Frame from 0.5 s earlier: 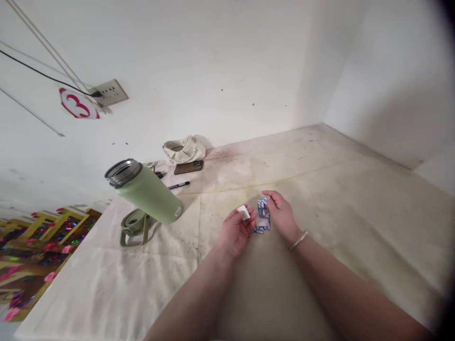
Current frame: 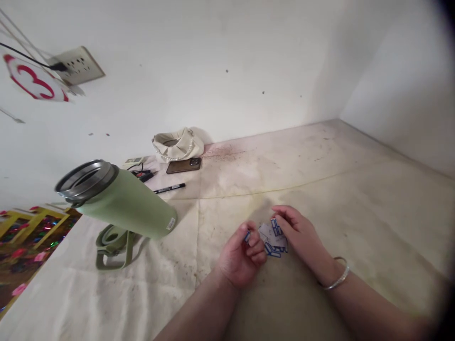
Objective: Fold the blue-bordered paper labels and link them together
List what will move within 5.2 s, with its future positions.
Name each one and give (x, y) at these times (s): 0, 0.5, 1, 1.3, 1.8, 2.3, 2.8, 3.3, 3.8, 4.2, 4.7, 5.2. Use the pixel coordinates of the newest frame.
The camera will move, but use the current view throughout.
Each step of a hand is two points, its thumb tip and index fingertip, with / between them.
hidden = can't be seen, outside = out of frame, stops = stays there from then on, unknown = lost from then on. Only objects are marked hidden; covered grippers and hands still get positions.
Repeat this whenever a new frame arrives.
small stack of blue-bordered paper labels: (247, 237) (251, 240) (251, 239) (252, 238) (259, 246) (257, 236) (251, 237) (252, 243) (253, 244) (257, 247) (259, 247) (256, 239)
blue-bordered paper label: (277, 226) (277, 224) (275, 224) (268, 247) (266, 251) (263, 236) hidden hidden hidden hidden hidden hidden
blue-bordered paper label: hidden hidden hidden hidden hidden hidden hidden hidden (275, 232) (266, 253) (263, 250) hidden
left hand: (245, 225)/(253, 227) (252, 227)/(260, 220) (250, 225)/(264, 224) (247, 224)/(264, 225) (261, 231)/(270, 226) (267, 235)/(271, 226) (256, 230)/(261, 228) (252, 226)/(258, 237) (253, 226)/(260, 235) (258, 229)/(266, 241) (262, 232)/(271, 236) (269, 238)/(271, 237)
right hand: (275, 216)/(271, 210) (277, 220)/(270, 213) (278, 222)/(271, 221) (270, 238)/(260, 236) (262, 237)/(256, 237) (270, 229)/(259, 218) (281, 221)/(273, 214) (273, 234)/(272, 231) (279, 224)/(278, 228) (270, 243)/(269, 250) (264, 241)/(263, 246) (269, 237)/(260, 233)

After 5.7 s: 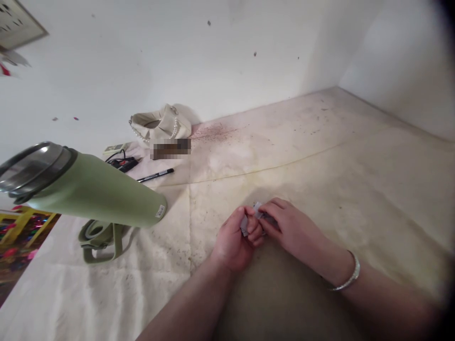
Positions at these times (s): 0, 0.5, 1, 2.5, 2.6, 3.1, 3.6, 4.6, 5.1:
right hand: (262, 218)/(259, 213) (266, 225)/(262, 222) (266, 222)/(257, 214) (266, 223)/(256, 212) (266, 222)/(256, 212) (266, 222)/(256, 211) (268, 218)/(262, 220) (270, 210)/(259, 207) (257, 226)/(247, 218)

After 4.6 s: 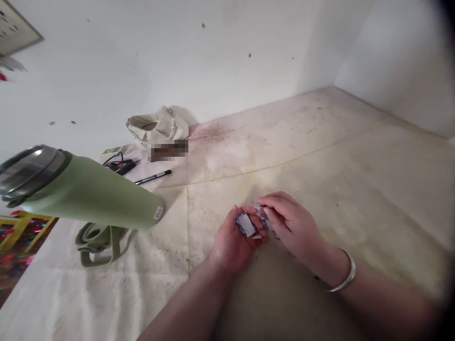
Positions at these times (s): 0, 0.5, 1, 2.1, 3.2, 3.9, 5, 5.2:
left hand: (238, 206)/(255, 214) (236, 206)/(252, 208) (237, 207)/(253, 207) (250, 211)/(255, 206) (252, 213)/(257, 207) (255, 216)/(257, 210) stops
right hand: (267, 209)/(255, 206) (254, 226)/(244, 218) (255, 226)/(247, 221) (257, 218)/(255, 223) (261, 212)/(255, 214) (269, 205)/(263, 210) (262, 207)/(259, 212) (262, 207)/(259, 213)

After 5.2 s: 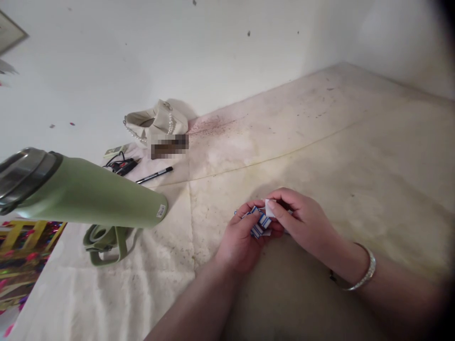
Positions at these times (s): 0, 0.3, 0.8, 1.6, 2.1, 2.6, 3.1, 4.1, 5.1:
small stack of blue-bordered paper labels: (259, 224) (259, 224) (258, 223) (258, 224) (259, 224) (259, 223) (259, 223) (257, 220) (290, 266)
blue-bordered paper label: (270, 208) (266, 211) (265, 212) (264, 215) (263, 216) (264, 216) (263, 217) (266, 223) hidden
left hand: (261, 211)/(265, 206) (261, 210)/(264, 205) (260, 210)/(264, 203) (261, 209)/(263, 203) (261, 209)/(263, 203) (261, 210)/(263, 204) (261, 211)/(262, 203) (265, 212)/(266, 212) (311, 271)/(312, 272)
right hand: (268, 202)/(265, 207) (266, 206)/(259, 206) (264, 209)/(258, 205) (263, 210)/(257, 205) (263, 211)/(257, 205) (263, 212)/(257, 204) (264, 212)/(257, 205) (278, 197)/(274, 190) (267, 215)/(260, 204)

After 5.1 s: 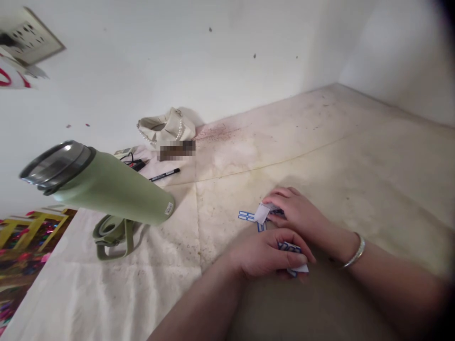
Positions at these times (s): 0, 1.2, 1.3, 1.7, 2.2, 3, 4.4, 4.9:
small stack of blue-bordered paper labels: (292, 257) (248, 209) (250, 211) (252, 219) (231, 225) (240, 219) (233, 225) (245, 230)
left hand: (312, 259)/(312, 262) (255, 204)/(259, 209) (259, 205)/(261, 207) (259, 212)/(258, 208) (235, 216)/(231, 210) (249, 214)/(246, 206) (223, 207)/(239, 212) (233, 207)/(252, 211)
right hand: (270, 214)/(263, 204) (261, 210)/(253, 208) (262, 210)/(253, 209) (266, 198)/(259, 193) (285, 186)/(276, 188) (262, 190)/(257, 191) (247, 223)/(243, 215) (251, 213)/(248, 213)

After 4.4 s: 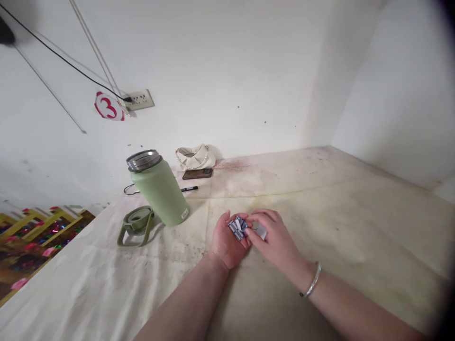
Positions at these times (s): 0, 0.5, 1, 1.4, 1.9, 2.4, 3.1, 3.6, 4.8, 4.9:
small stack of blue-bordered paper labels: (237, 227) (247, 233) (247, 239) (246, 238) (247, 232) (247, 232) (241, 231) (242, 232) stops
left hand: (232, 212)/(244, 216) (240, 213)/(254, 219) (239, 213)/(253, 220) (240, 214)/(252, 219) (240, 214)/(254, 222) (240, 214)/(252, 221) (237, 213)/(247, 220) (237, 214)/(248, 219) stops
right hand: (250, 227)/(247, 221) (254, 219)/(251, 222) (253, 231)/(242, 233) (251, 236)/(242, 238) (249, 239)/(241, 226) (248, 235)/(240, 223) (261, 223)/(258, 222) (262, 234)/(258, 233) (258, 229)/(251, 229) (259, 230)/(251, 229)

